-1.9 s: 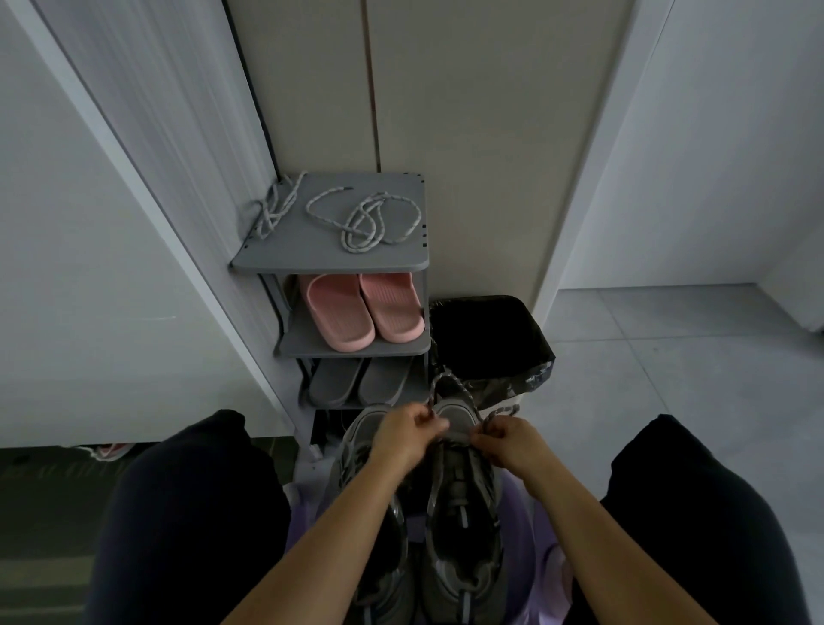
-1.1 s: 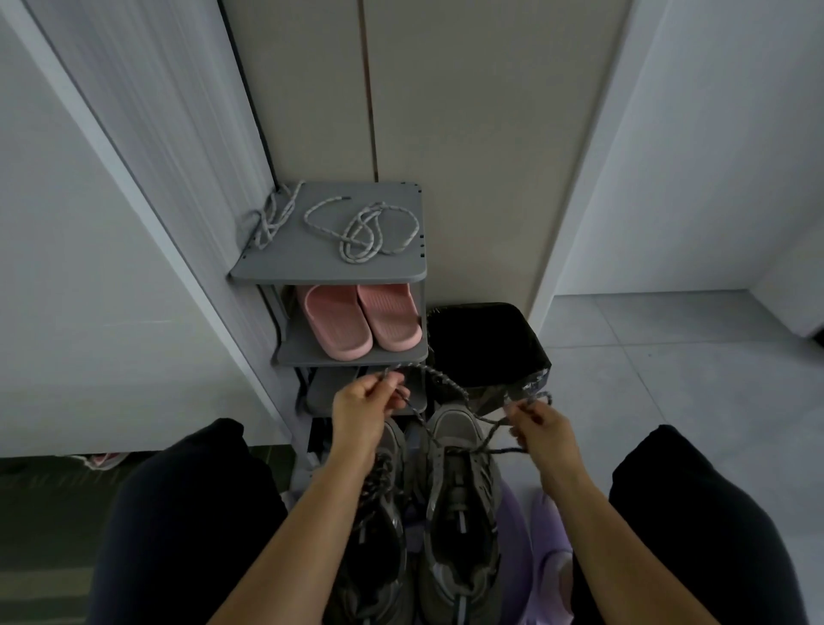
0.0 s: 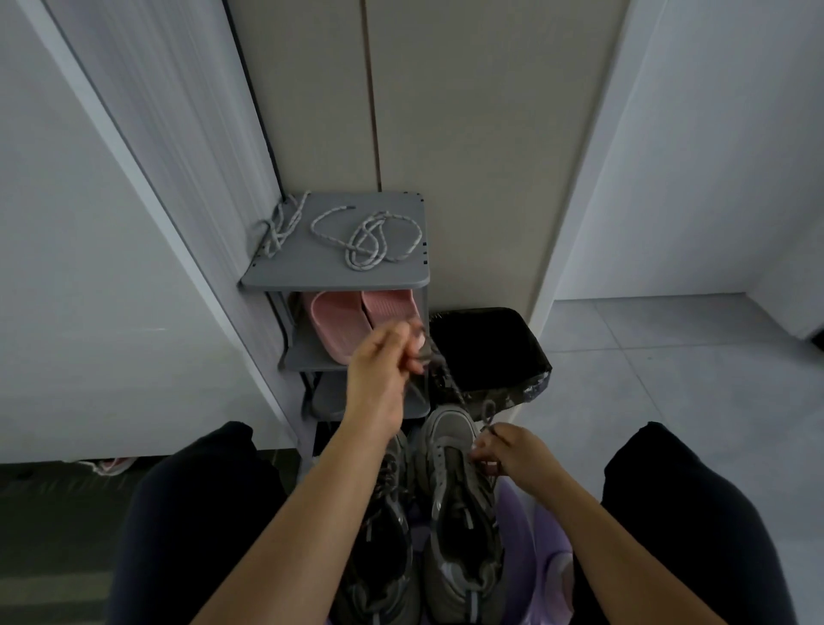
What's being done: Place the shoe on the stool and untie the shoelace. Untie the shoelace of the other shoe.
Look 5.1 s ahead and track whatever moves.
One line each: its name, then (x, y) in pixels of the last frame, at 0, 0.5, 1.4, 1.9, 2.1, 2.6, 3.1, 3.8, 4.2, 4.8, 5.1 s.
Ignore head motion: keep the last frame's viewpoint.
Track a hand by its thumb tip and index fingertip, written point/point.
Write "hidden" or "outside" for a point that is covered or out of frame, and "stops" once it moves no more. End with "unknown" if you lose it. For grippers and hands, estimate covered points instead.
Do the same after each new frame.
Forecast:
dark speckled shoelace: (440, 365) (491, 372) hidden hidden hidden hidden hidden hidden hidden hidden hidden
left hand: (408, 322)/(425, 321) (482, 366)/(489, 357) (356, 456)/(357, 450) (375, 498)/(363, 496) (373, 489)/(363, 493) (368, 491)/(360, 496) (367, 484)/(360, 497) (351, 474)/(343, 496) (345, 469)/(340, 491) (352, 471)/(352, 489) (363, 471)/(361, 482)
right hand: (483, 440)/(479, 450) (480, 385)/(477, 394) (424, 411)/(420, 411) (393, 486)/(398, 485) (389, 486)/(395, 488) (386, 488)/(390, 491) (390, 492)/(397, 499) (405, 484)/(410, 492) (415, 476)/(418, 488) (416, 468)/(412, 479) (397, 474)/(398, 480)

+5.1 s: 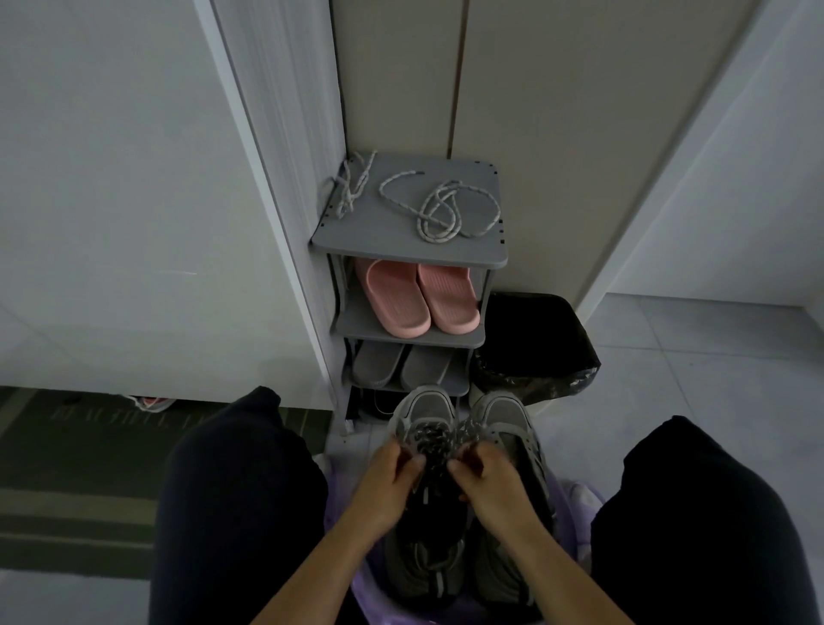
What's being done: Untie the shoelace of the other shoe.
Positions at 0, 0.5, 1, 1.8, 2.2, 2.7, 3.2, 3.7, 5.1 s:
left hand: (418, 447)/(418, 458) (410, 449)/(414, 457) (405, 446)/(412, 452) (394, 428)/(399, 441) (426, 452)/(417, 446) (409, 437)/(413, 441) (408, 436)/(409, 437) (406, 433)/(406, 444) (399, 429)/(411, 444)
right hand: (452, 455)/(452, 461) (455, 459)/(452, 465) (439, 467)/(448, 455) (447, 449)/(447, 453) (444, 441)/(446, 458) (450, 451)/(460, 466) (452, 455)/(463, 462) (453, 443)/(448, 459) (460, 452)/(450, 457)

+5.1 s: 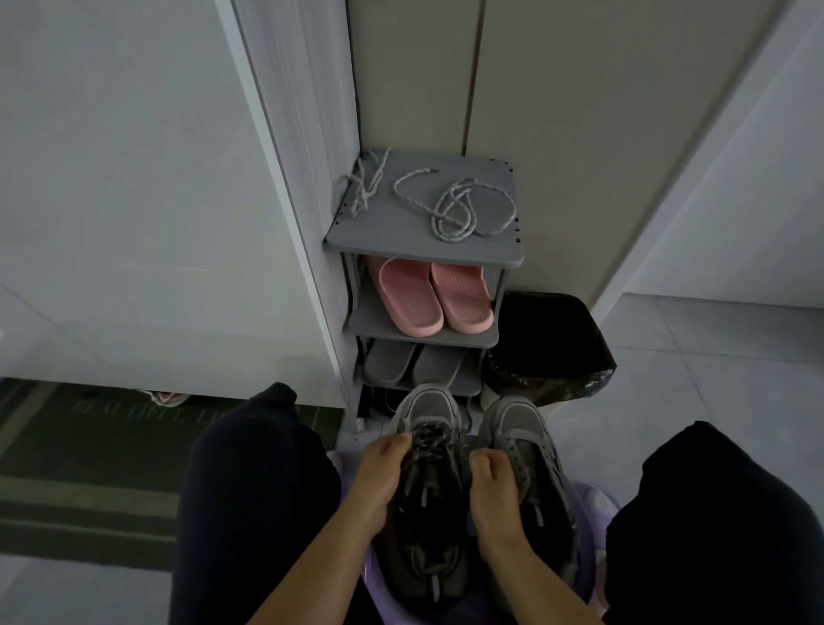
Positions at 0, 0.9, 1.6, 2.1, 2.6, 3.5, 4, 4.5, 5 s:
dark speckled shoelace: (434, 438) (439, 433) (443, 435) (443, 435) (450, 434) (441, 429) (440, 428) (443, 423) (431, 434)
left hand: (412, 429)/(424, 445) (418, 439)/(421, 443) (420, 441)/(423, 447) (421, 441)/(424, 445) (428, 444)/(426, 449) (421, 406)/(411, 419) (428, 426)/(419, 443) (432, 427)/(425, 444) (394, 412)/(381, 384)
right hand: (474, 453)/(463, 459) (476, 437)/(467, 446) (462, 447)/(467, 452) (460, 454)/(465, 449) (478, 432)/(487, 441) (465, 465)/(478, 497) (467, 460)/(474, 488) (470, 464)/(478, 493) (455, 462)/(474, 490)

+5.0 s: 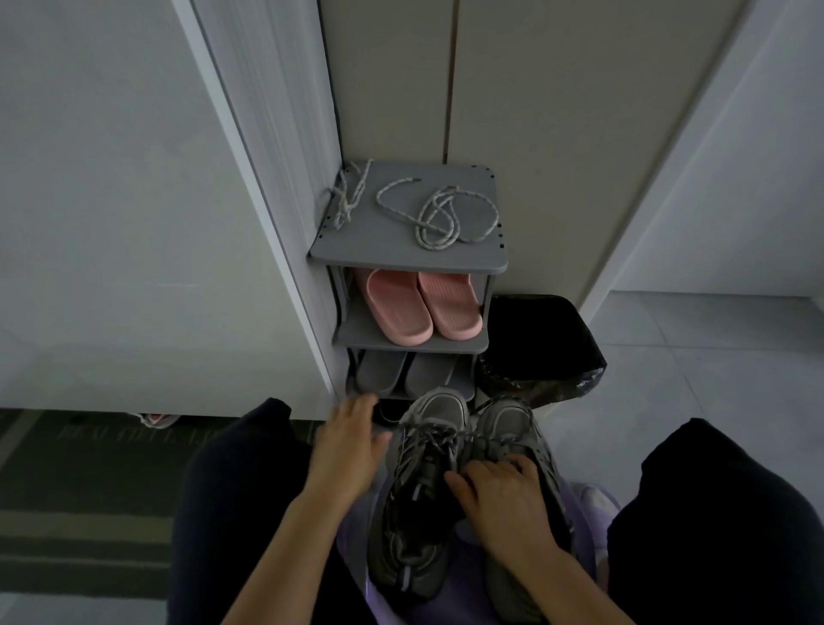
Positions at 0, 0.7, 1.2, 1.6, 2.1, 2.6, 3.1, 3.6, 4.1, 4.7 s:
dark speckled shoelace: (425, 443) (436, 433) (437, 432) (443, 432) (441, 431) (444, 432) (451, 429) (454, 429) (449, 436) (443, 437)
gray sneaker: (418, 496) (425, 494) (424, 493) (428, 495) (427, 496) (427, 497) (428, 497) (440, 501) stops
left hand: (386, 424)/(373, 396) (433, 453)/(428, 431) (424, 449)/(427, 429) (423, 450)/(426, 434) (424, 450)/(426, 433) (424, 448)/(426, 432) (423, 448)/(426, 432) (428, 458)/(429, 445) (432, 444)/(431, 447) (429, 435)/(422, 443)
right hand: (450, 471)/(470, 498) (449, 432)/(454, 437) (455, 425)/(463, 435) (460, 413)/(474, 428) (451, 440)/(459, 443) (459, 438)/(470, 442) (471, 431)/(478, 437) (501, 403)/(495, 415) (448, 454)/(462, 445) (472, 456)/(482, 488)

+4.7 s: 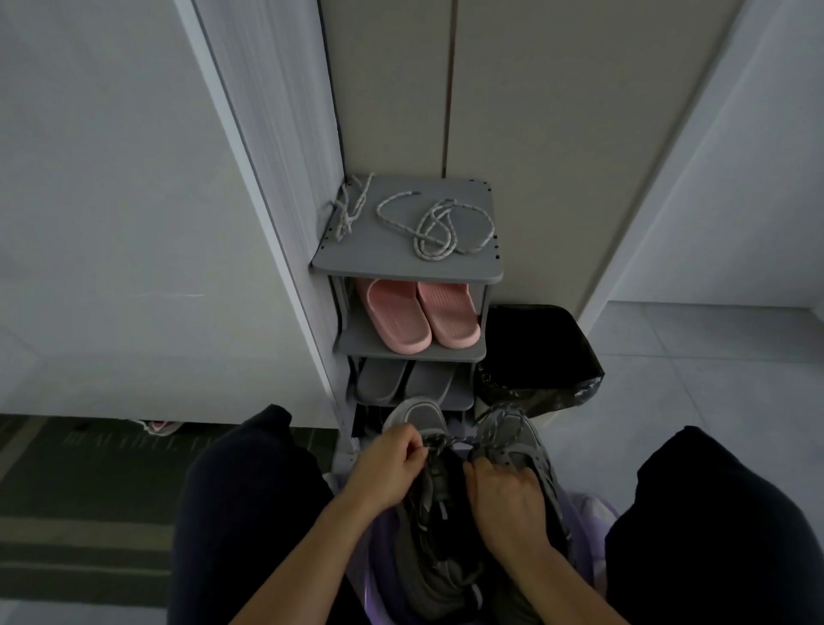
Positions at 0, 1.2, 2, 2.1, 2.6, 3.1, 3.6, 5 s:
dark speckled shoelace: (440, 443) (439, 444) (435, 438) (435, 439) (406, 378) (442, 444) stops
left hand: (426, 441)/(420, 449) (423, 446)/(416, 448) (423, 440)/(414, 452) (417, 438)/(413, 453) (359, 374)/(350, 393) (427, 430)/(428, 423) (432, 442)/(429, 444) (427, 442)/(423, 450)
right hand: (468, 462)/(478, 495) (465, 461)/(474, 496) (457, 467)/(470, 497) (458, 466)/(471, 496) (458, 485)/(479, 509) (459, 450)/(463, 448) (454, 438)/(463, 447) (457, 439)/(470, 452)

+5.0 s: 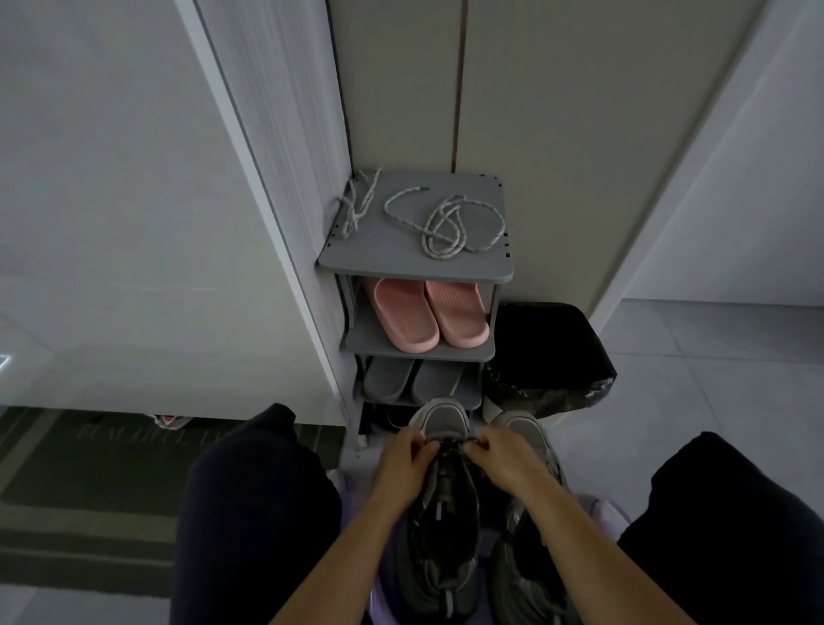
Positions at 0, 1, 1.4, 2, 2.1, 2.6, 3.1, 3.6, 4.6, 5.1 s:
dark speckled shoelace: (449, 443) (446, 439) (445, 438) (442, 434) (448, 433) (448, 435) (451, 444) (451, 443) (432, 439) (438, 437)
left hand: (434, 443)/(429, 452) (427, 432)/(421, 443) (407, 419)/(396, 434) (406, 411)/(396, 427) (424, 419)/(418, 434) (414, 411)/(412, 422) (432, 437)/(423, 450) (428, 432)/(423, 446) (387, 401)/(396, 406) (399, 429)/(405, 439)
right hand: (464, 442)/(478, 455) (468, 441)/(477, 449) (503, 436)/(514, 446) (501, 443)/(513, 449) (489, 439)/(499, 449) (486, 450)/(497, 457) (474, 446)/(474, 446) (487, 439)/(498, 447) (470, 444)/(483, 448) (469, 436)/(475, 434)

